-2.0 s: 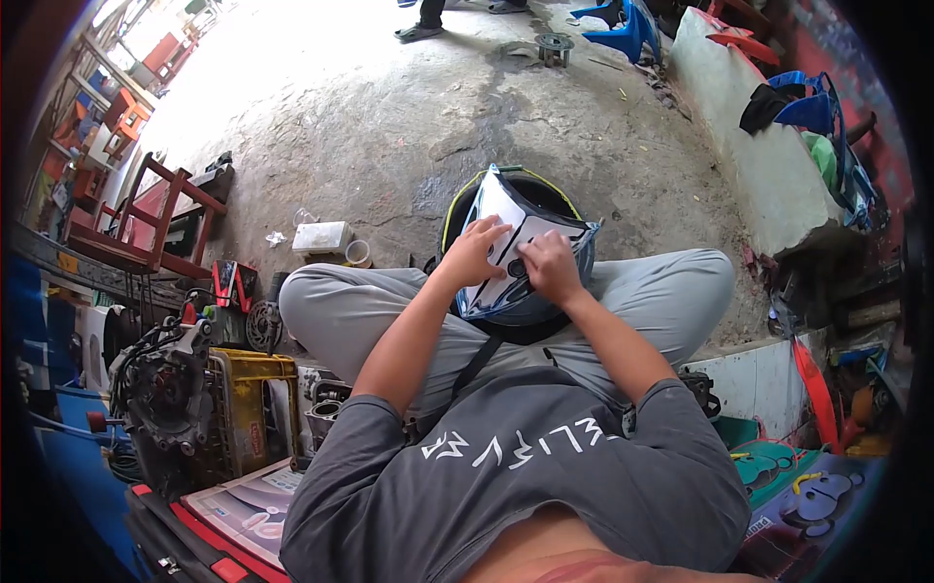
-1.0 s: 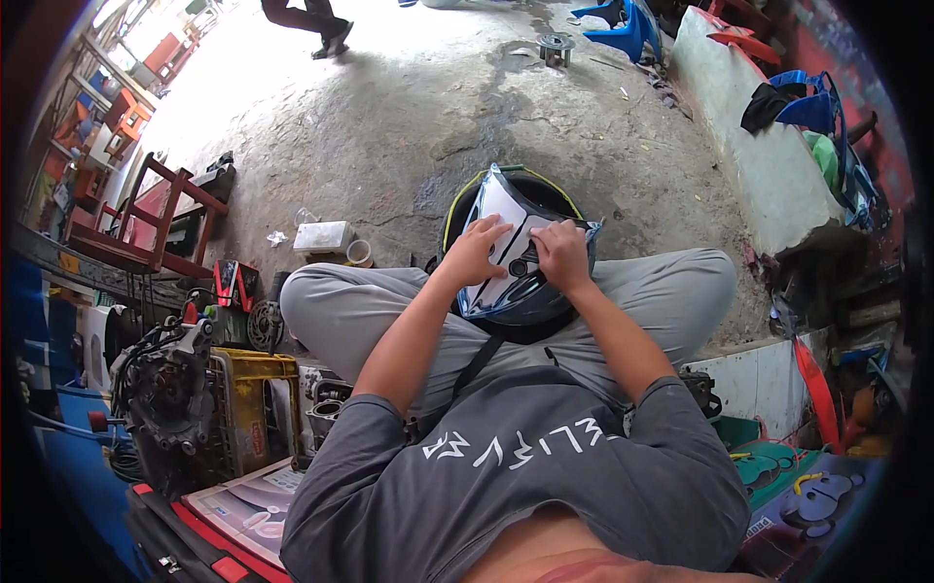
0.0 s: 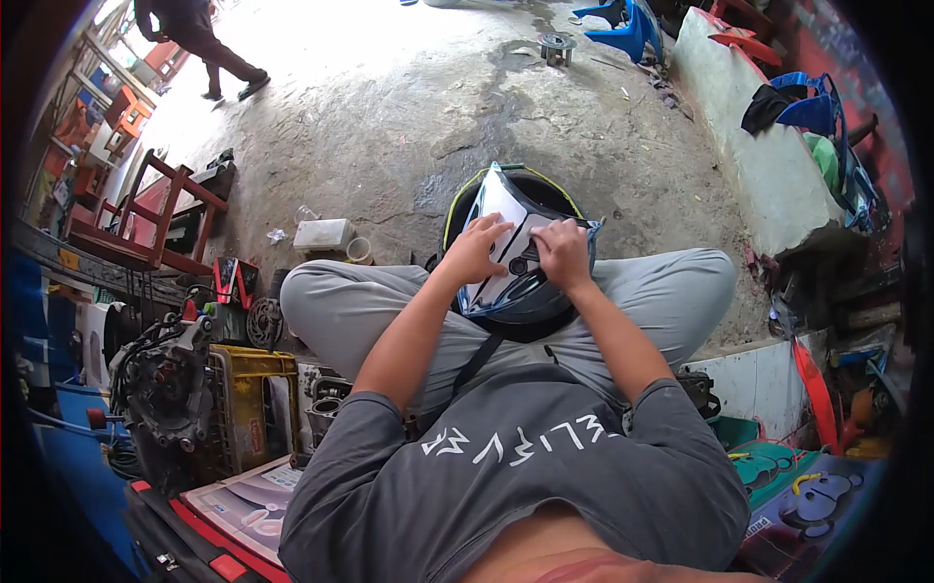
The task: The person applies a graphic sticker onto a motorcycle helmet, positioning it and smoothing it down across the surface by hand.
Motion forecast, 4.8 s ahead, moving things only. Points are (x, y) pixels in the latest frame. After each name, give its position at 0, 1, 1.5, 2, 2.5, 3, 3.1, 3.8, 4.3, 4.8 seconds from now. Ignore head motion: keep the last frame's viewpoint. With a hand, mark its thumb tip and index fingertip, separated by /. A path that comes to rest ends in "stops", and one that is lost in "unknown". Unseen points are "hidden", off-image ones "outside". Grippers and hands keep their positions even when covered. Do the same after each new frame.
right hand: (533, 243)/(531, 236) (523, 258)/(519, 250) (534, 243)/(532, 237) (528, 256)/(525, 248) (523, 258)/(519, 252) (539, 237)/(539, 231) (526, 256)/(523, 250) (534, 243)/(533, 236) (519, 263)/(517, 256) (526, 250)/(525, 242)

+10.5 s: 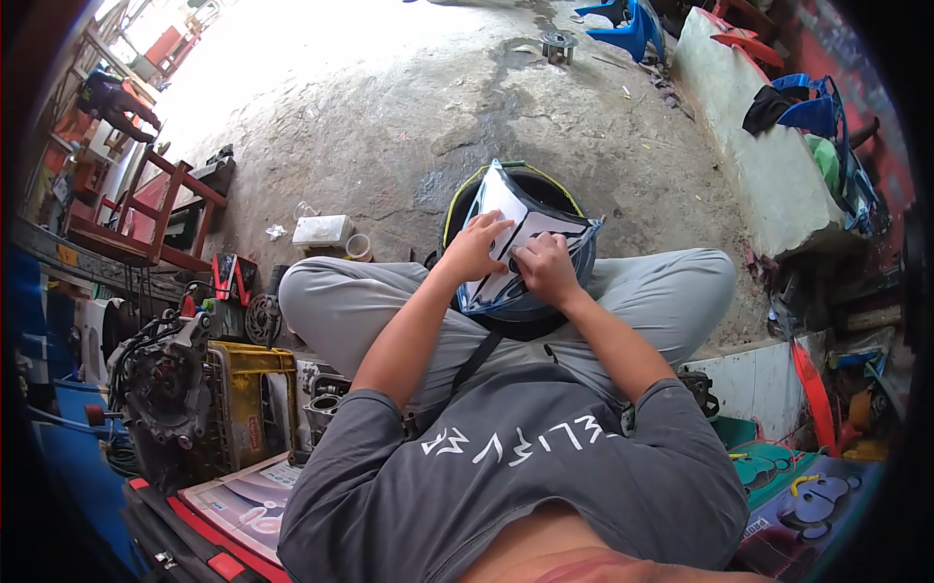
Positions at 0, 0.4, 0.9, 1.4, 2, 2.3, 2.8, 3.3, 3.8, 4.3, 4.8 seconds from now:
right hand: (521, 254)/(520, 249) (524, 251)/(523, 245) (534, 239)/(534, 232) (530, 245)/(528, 238) (533, 240)/(532, 233) (533, 237)/(534, 232) (524, 252)/(522, 246) (525, 248)/(524, 243) (533, 239)/(532, 233) (535, 238)/(535, 233) (526, 249)/(525, 243)

